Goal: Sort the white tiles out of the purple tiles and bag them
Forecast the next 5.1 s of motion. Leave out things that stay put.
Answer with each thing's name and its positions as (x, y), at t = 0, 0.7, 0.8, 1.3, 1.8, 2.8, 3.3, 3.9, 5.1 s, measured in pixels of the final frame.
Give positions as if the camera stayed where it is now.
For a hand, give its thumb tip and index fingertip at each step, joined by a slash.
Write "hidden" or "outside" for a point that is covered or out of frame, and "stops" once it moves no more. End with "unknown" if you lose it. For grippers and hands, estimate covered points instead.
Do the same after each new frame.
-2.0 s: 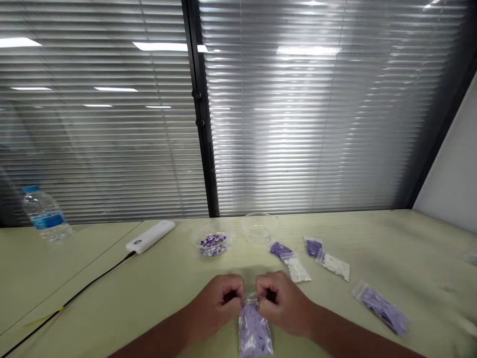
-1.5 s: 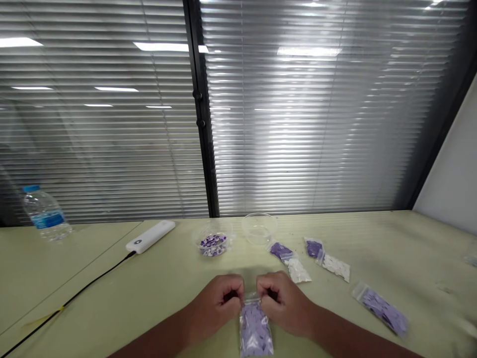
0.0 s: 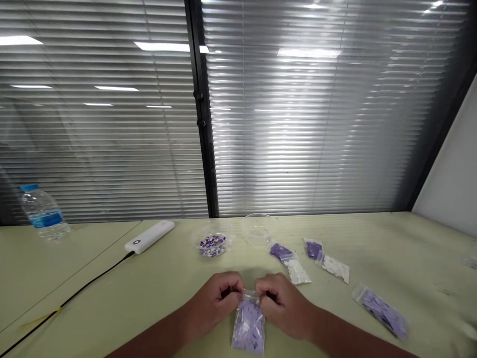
zip bag of light purple tiles: (249, 324) (250, 321) (248, 319) (250, 311) (256, 314) (254, 312) (257, 308) (258, 308) (253, 308)
right hand: (267, 305)/(272, 307) (266, 296)/(274, 306) (265, 295)/(272, 305) (261, 294)/(270, 302) (257, 288)/(269, 299) (268, 286)/(273, 297) (264, 289)/(272, 295) (264, 288)/(273, 295) (265, 287)/(269, 297)

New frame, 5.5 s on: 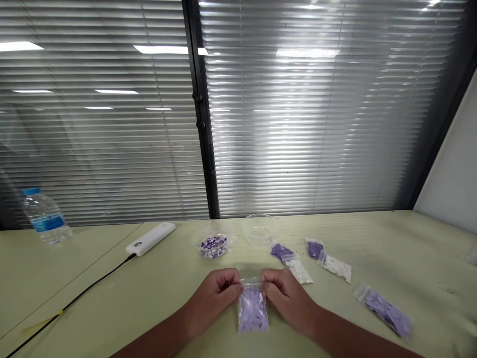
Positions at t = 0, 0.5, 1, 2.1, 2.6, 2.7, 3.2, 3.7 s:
zip bag of light purple tiles: (253, 307) (257, 307) (257, 311) (257, 309) (258, 307) (263, 310) (262, 302) (263, 269)
zip bag of dark purple tiles: hidden hidden hidden hidden hidden hidden (263, 341) (245, 299)
left hand: (244, 286)/(235, 297) (243, 289)/(238, 306) (239, 294)/(239, 304) (243, 292)/(241, 304) (243, 294)/(244, 303) (247, 314)/(253, 302) outside/(279, 329) (247, 300)/(244, 294)
right hand: (265, 287)/(272, 300) (268, 284)/(273, 302) (265, 284)/(274, 297) (263, 283)/(274, 295) (262, 282)/(273, 295) (262, 281)/(272, 296) (262, 274)/(273, 290) (269, 257)/(273, 276)

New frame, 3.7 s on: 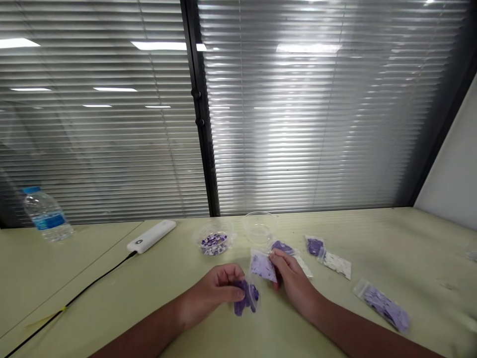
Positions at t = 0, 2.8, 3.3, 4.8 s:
zip bag of light purple tiles: (263, 266) (382, 316) stops
zip bag of dark purple tiles: (245, 296) (229, 282) (232, 288) (232, 322)
left hand: (247, 297)/(244, 291) (245, 290)/(241, 293) (241, 292)/(247, 301) (224, 264)/(228, 249)
right hand: (269, 254)/(273, 273) (277, 321)/(275, 316) (240, 279)/(233, 279) outside/(236, 356)

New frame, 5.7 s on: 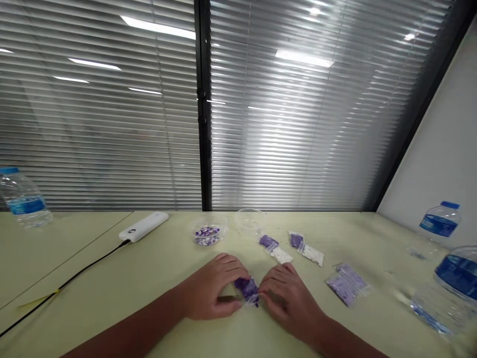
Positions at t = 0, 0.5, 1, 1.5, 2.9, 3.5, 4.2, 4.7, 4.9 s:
zip bag of dark purple tiles: (247, 289) (298, 263) (309, 258) (289, 256) (244, 302) (300, 258) (325, 260) stops
clear plastic bowl: (208, 231) (208, 231) (208, 231) (208, 231) (208, 231) (208, 231) (232, 248) (240, 254) (243, 255)
pile of mixed purple and white tiles: (207, 236) (207, 236) (207, 236) (207, 236) (207, 236) (207, 236) (236, 247) (241, 255) (243, 257)
left hand: (240, 305)/(255, 284) (226, 257)/(235, 247) (216, 242)/(219, 229) (222, 252)/(229, 240) unknown
right hand: (264, 295)/(260, 302) (308, 249)/(318, 256) (320, 247)/(320, 253) (297, 248)/(299, 245) (253, 316)/(242, 304) (305, 246)/(309, 259) (262, 268)/(256, 263) (256, 253)/(266, 269) (256, 254)/(268, 270)

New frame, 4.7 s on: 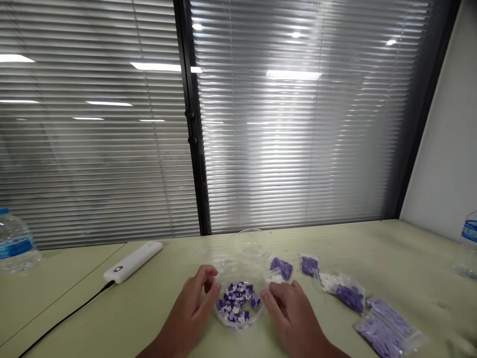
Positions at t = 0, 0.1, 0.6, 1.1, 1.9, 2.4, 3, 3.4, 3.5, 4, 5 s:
clear plastic bowl: (239, 296) (242, 299) (249, 292) (251, 283) (244, 305) (242, 299) (228, 356) (245, 284) (239, 283) (220, 266) (220, 266)
pile of mixed purple and white tiles: (238, 302) (241, 305) (247, 298) (247, 285) (250, 313) (243, 303) outside outside stops
left hand: (216, 285)/(218, 276) (219, 293)/(223, 278) (210, 278)/(212, 258) (203, 278)/(211, 263) (247, 347)/(264, 313) outside/(232, 316) (189, 274)/(210, 257) (221, 289)/(224, 259) (222, 282)/(222, 255) (191, 263)/(199, 259) (226, 300)/(231, 310)
right hand: (261, 291)/(275, 312) (261, 292)/(278, 314) (271, 283)/(284, 309) (274, 280)/(288, 306) (267, 307)/(284, 326) (274, 303)/(286, 325) (271, 337)/outside (267, 285)/(273, 318) (264, 287)/(262, 319) (252, 333)/(239, 322) (269, 298)/(252, 321)

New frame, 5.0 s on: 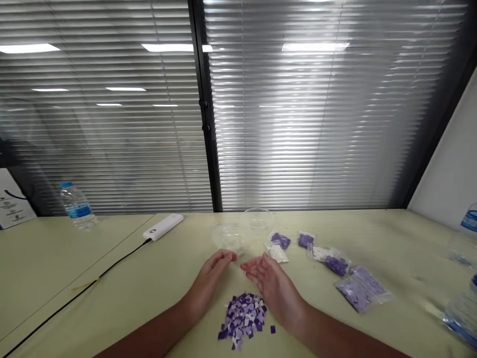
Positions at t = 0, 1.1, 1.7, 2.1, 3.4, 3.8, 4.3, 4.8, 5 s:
small purple tile: hidden hidden hidden (253, 277) (253, 274) (252, 272) (258, 267) hidden hidden
left hand: (231, 254)/(235, 262) (244, 311)/(244, 302) (246, 283)/(245, 296) (241, 287)/(246, 285) (246, 290)/(251, 271) (246, 290)/(252, 274) (231, 279)/(243, 271) (235, 289)/(246, 290) (235, 289)/(245, 291)
right hand: (263, 254)/(250, 268) (267, 311)/(256, 302) (257, 281)/(258, 293) (272, 292)/(259, 287) (269, 283)/(255, 277) (266, 286)/(251, 276) (269, 281)/(258, 272) (269, 295)/(250, 289) (269, 290)/(249, 276)

